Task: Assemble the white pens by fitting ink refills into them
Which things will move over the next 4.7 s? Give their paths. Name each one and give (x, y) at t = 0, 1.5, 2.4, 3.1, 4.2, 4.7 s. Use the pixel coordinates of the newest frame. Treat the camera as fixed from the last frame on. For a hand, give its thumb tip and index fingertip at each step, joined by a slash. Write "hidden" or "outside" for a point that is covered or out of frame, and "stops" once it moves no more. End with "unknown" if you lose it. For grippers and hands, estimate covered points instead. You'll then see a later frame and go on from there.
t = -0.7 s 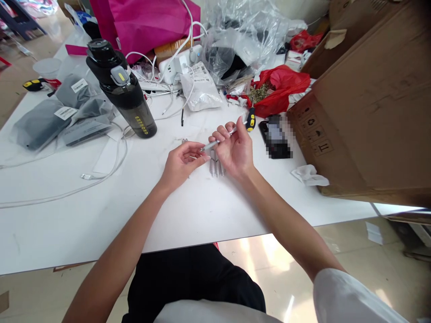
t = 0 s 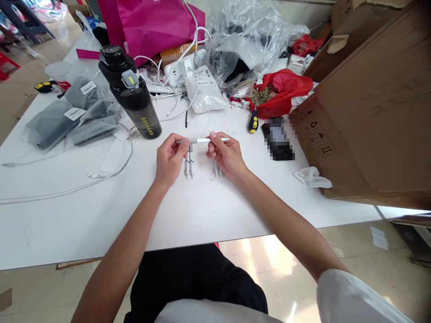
white pen with grey grip: (203, 140) (194, 143) (196, 142) (191, 141) stops
left hand: (193, 136)/(189, 149) (186, 132)/(182, 140) (189, 135)/(185, 142) (177, 128)/(171, 138) (165, 124)/(165, 135) (167, 126)/(167, 135)
right hand: (211, 131)/(211, 144) (198, 148)/(195, 146) (202, 148)/(194, 142) (202, 148)/(199, 144) (204, 145)/(204, 150) (204, 144)/(205, 148)

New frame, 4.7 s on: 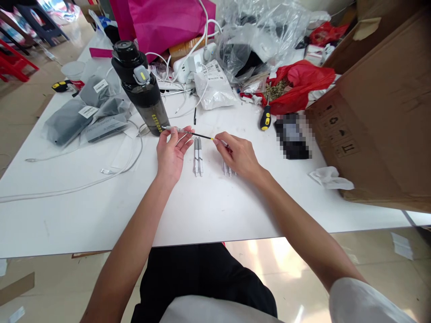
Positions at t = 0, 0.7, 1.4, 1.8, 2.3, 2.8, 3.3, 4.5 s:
white pen with grey grip: (198, 135) (201, 137) (209, 142) stops
left hand: (177, 122)/(176, 132) (191, 127)/(186, 135) (213, 142)/(206, 139) stops
right hand: (215, 141)/(215, 146) (213, 143)/(214, 146) (210, 148)/(211, 144) stops

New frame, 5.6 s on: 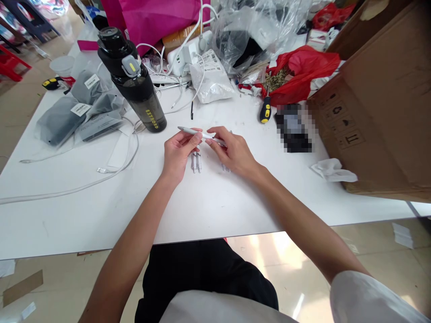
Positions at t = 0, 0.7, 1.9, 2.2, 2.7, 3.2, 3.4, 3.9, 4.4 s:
white pen with grey grip: (203, 135) (203, 133) (218, 134) (220, 135) (225, 136) (232, 130) (231, 129) (251, 133) (253, 132)
left hand: (204, 133)/(201, 131) (202, 131)/(199, 129) (219, 146)/(213, 144) (222, 148)/(216, 147) (225, 158)/(217, 150) (225, 152)/(218, 159) (218, 147)/(214, 156) (204, 139)/(204, 142) (195, 142)/(195, 138)
right hand: (206, 141)/(207, 140) (214, 128)/(215, 135) (225, 120)/(226, 128) (226, 117)/(222, 126) (229, 114)/(227, 126) (250, 102)/(238, 114) (245, 102)/(241, 116) (273, 93)/(258, 124) (269, 99)/(261, 126)

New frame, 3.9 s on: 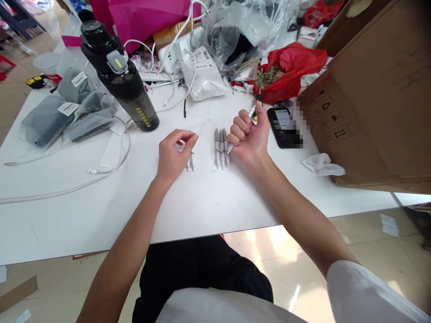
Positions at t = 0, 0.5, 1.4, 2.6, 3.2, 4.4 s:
white pen with grey grip: (242, 130) (244, 129) (236, 142) hidden (227, 134) (227, 134)
white pen with grey grip: (188, 162) (188, 162) (166, 142) (175, 129) (249, 125) (221, 120)
left hand: (197, 137)/(197, 140) (189, 140)/(188, 136) (177, 131)/(177, 125) (186, 130)/(185, 125) (195, 128)/(196, 137) (200, 132)/(200, 142)
right hand: (262, 90)/(250, 121) (259, 96)/(252, 123) (228, 159)/(229, 142) (202, 134)/(200, 130) (258, 96)/(256, 120) (227, 108)/(225, 130)

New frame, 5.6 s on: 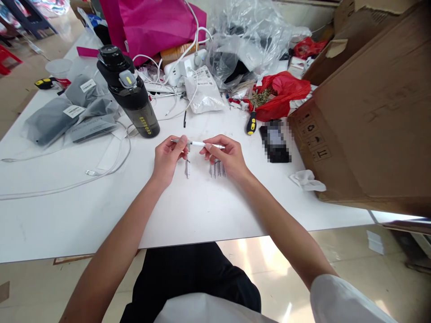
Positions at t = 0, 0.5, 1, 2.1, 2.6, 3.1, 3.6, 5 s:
left hand: (188, 136)/(185, 147) (192, 138)/(181, 147) (195, 139)/(183, 149) (179, 130)/(172, 143) (183, 132)/(179, 144) (168, 124)/(168, 138) (187, 134)/(182, 144) (199, 144)/(197, 145)
right hand: (205, 144)/(205, 146) (199, 149)/(204, 164) (199, 151)/(201, 158) (202, 152)/(200, 151) (202, 152)/(201, 153) (204, 150)/(203, 150) (201, 152)/(201, 153) (201, 153)/(201, 152)

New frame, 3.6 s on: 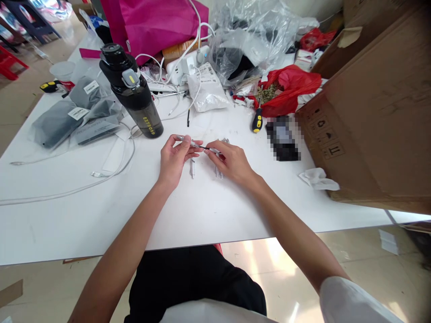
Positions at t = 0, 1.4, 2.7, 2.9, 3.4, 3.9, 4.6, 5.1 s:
left hand: (192, 133)/(187, 144) (204, 143)/(202, 144) (206, 147)/(202, 144) (206, 147)/(203, 147) (206, 146)/(202, 146) (205, 145)/(201, 145) (203, 143)/(199, 142) (202, 143)/(199, 141)
right hand: (206, 151)/(206, 152) (206, 152)/(206, 151) (205, 151)/(208, 154) (207, 150)/(206, 157) (204, 152)/(208, 152) (204, 151)/(206, 152) (204, 150)/(208, 156) (215, 136)/(212, 154)

